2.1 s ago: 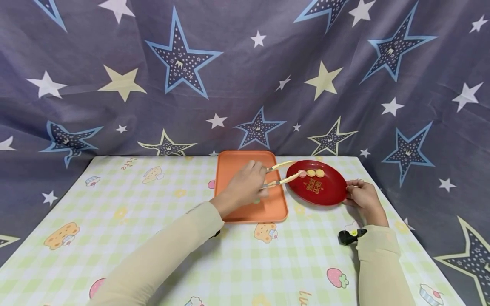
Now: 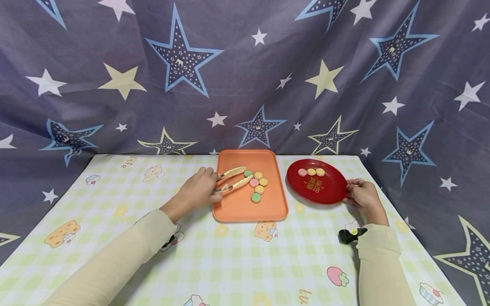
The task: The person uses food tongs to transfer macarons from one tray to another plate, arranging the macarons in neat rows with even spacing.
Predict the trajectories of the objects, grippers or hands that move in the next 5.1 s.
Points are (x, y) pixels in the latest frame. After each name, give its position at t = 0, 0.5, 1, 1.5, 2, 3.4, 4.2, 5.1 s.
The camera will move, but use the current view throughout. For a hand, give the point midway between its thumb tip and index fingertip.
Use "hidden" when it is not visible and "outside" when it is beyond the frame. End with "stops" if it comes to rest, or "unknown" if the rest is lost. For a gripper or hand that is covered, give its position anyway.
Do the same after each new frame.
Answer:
cream food tongs: (228, 181) (229, 181) (233, 175) (246, 176) (260, 176) (292, 179) stops
green macaron: (248, 173) (248, 173) (252, 167) (266, 168) (281, 169) (307, 177) stops
left hand: (211, 188) (212, 187) (216, 182) (229, 182) (244, 183) (273, 190) (279, 188) (278, 188)

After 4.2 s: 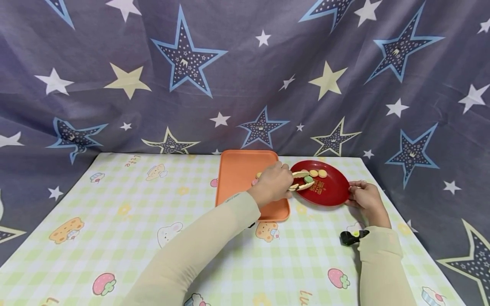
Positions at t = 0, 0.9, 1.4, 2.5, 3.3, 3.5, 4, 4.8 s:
cream food tongs: (296, 180) (296, 180) (290, 178) (246, 194) (232, 203) (232, 204) (233, 204) (236, 202)
left hand: (281, 188) (280, 189) (268, 188) (227, 198) (211, 210) (210, 211) (214, 211) (217, 209)

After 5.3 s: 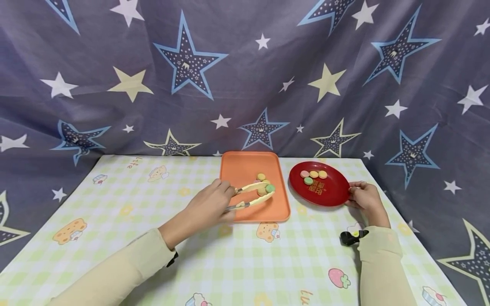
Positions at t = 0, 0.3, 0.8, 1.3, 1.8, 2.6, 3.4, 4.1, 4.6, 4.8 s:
cream food tongs: (246, 196) (255, 193) (278, 189) (301, 186) (308, 184) (306, 182) (305, 182) (306, 178) (298, 179) (289, 179)
green macaron: (269, 188) (280, 184) (304, 182) (323, 180) (325, 179) (319, 180) stops
left hand: (227, 201) (236, 197) (258, 194) (279, 193) (288, 191) (288, 191) (287, 191) (286, 185) (276, 186) (271, 187)

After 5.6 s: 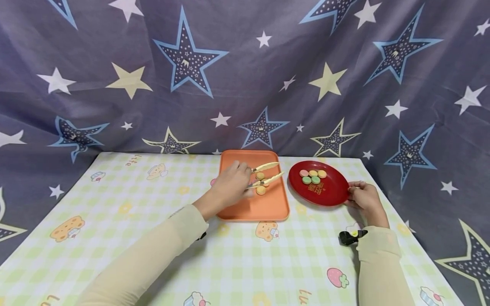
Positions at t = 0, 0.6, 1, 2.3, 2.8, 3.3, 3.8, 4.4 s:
cream food tongs: (260, 176) (247, 183) (237, 186) (235, 187) (234, 186) (241, 183) (258, 182) (279, 186)
pink macaron: (256, 182) (256, 182) (256, 182) (256, 182) (257, 181) (263, 177) (280, 176) (302, 182)
left hand: (243, 183) (229, 187) (218, 191) (216, 193) (216, 192) (223, 188) (240, 187) (261, 191)

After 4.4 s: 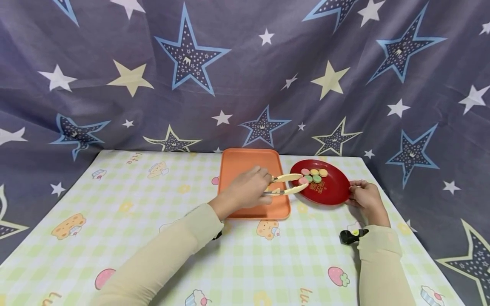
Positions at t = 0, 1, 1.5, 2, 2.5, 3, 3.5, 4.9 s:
cream food tongs: (280, 185) (305, 187) (315, 185) (316, 184) (315, 182) (315, 182) (315, 182) (309, 181)
pink macaron: (304, 181) (327, 184) (334, 181) (330, 179) (328, 178) stops
left hand: (262, 190) (286, 194) (297, 194) (298, 191) (295, 191) (296, 189) (296, 187) (284, 186)

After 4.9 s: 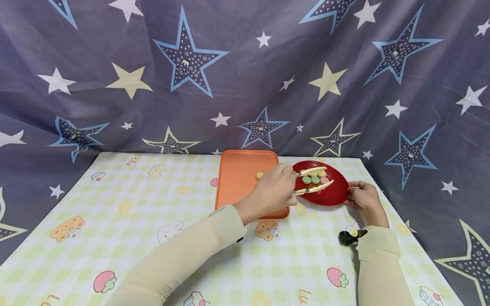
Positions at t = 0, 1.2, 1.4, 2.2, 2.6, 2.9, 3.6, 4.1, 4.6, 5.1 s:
cream food tongs: (307, 182) (249, 194) (246, 194) (241, 196) (242, 197) (241, 197) (253, 192) (270, 192) (285, 193) (293, 190)
yellow macaron: (262, 190) (262, 190) (262, 190) (262, 190) (262, 190) (263, 191) (275, 185) (293, 186) (307, 188) (311, 186)
left hand: (283, 187) (231, 197) (227, 200) (223, 203) (223, 203) (224, 203) (235, 198) (252, 198) (268, 200) (272, 198)

